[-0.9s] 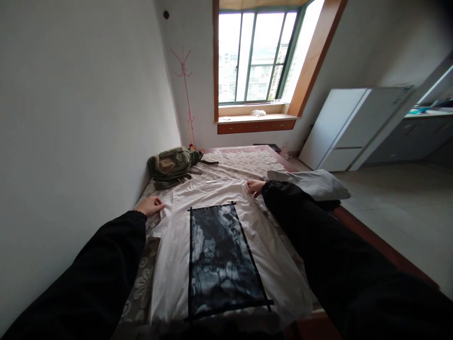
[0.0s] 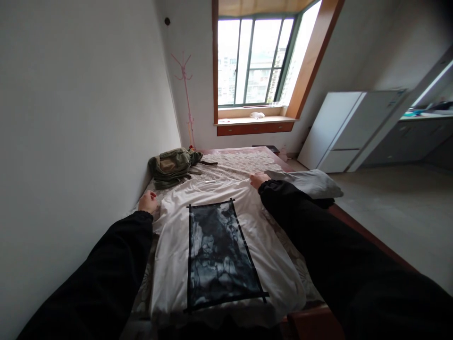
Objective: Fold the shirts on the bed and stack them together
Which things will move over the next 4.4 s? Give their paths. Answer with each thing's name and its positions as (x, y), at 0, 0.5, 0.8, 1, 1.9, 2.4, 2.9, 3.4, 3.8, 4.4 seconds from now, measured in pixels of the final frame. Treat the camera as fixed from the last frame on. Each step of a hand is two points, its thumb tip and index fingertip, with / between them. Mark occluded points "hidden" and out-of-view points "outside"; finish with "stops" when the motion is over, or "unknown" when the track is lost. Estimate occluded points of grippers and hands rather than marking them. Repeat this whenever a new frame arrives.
left hand: (157, 200)/(157, 197) (174, 205)/(172, 211) (180, 209)/(181, 207) (185, 211)/(181, 206) (155, 200)/(152, 200) (175, 194)/(175, 193) (177, 186)/(176, 187) (182, 185)/(181, 184) (179, 183)/(184, 182) (196, 197)/(199, 191)
right hand: (248, 185)/(249, 180) (251, 190)/(247, 186) (250, 193)/(251, 193) (252, 194)/(251, 194) (252, 195)/(251, 195) (242, 194)/(239, 190) (243, 184)/(247, 182) (242, 183)/(243, 184) (241, 180)/(235, 178) (228, 194)/(225, 186)

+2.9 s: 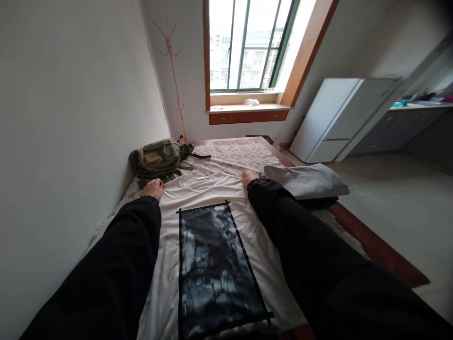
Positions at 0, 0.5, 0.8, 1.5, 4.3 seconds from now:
white T-shirt with dark print: (212, 250) (212, 251) (212, 247) (212, 249) (203, 258)
left hand: (163, 185)/(162, 186) (169, 184)/(168, 182) (165, 181)/(172, 179) (186, 198)/(189, 190) unknown
right hand: (239, 180)/(243, 178) (238, 179)/(239, 179) (236, 175)/(229, 173) (223, 193)/(219, 184) (280, 242)/(280, 237)

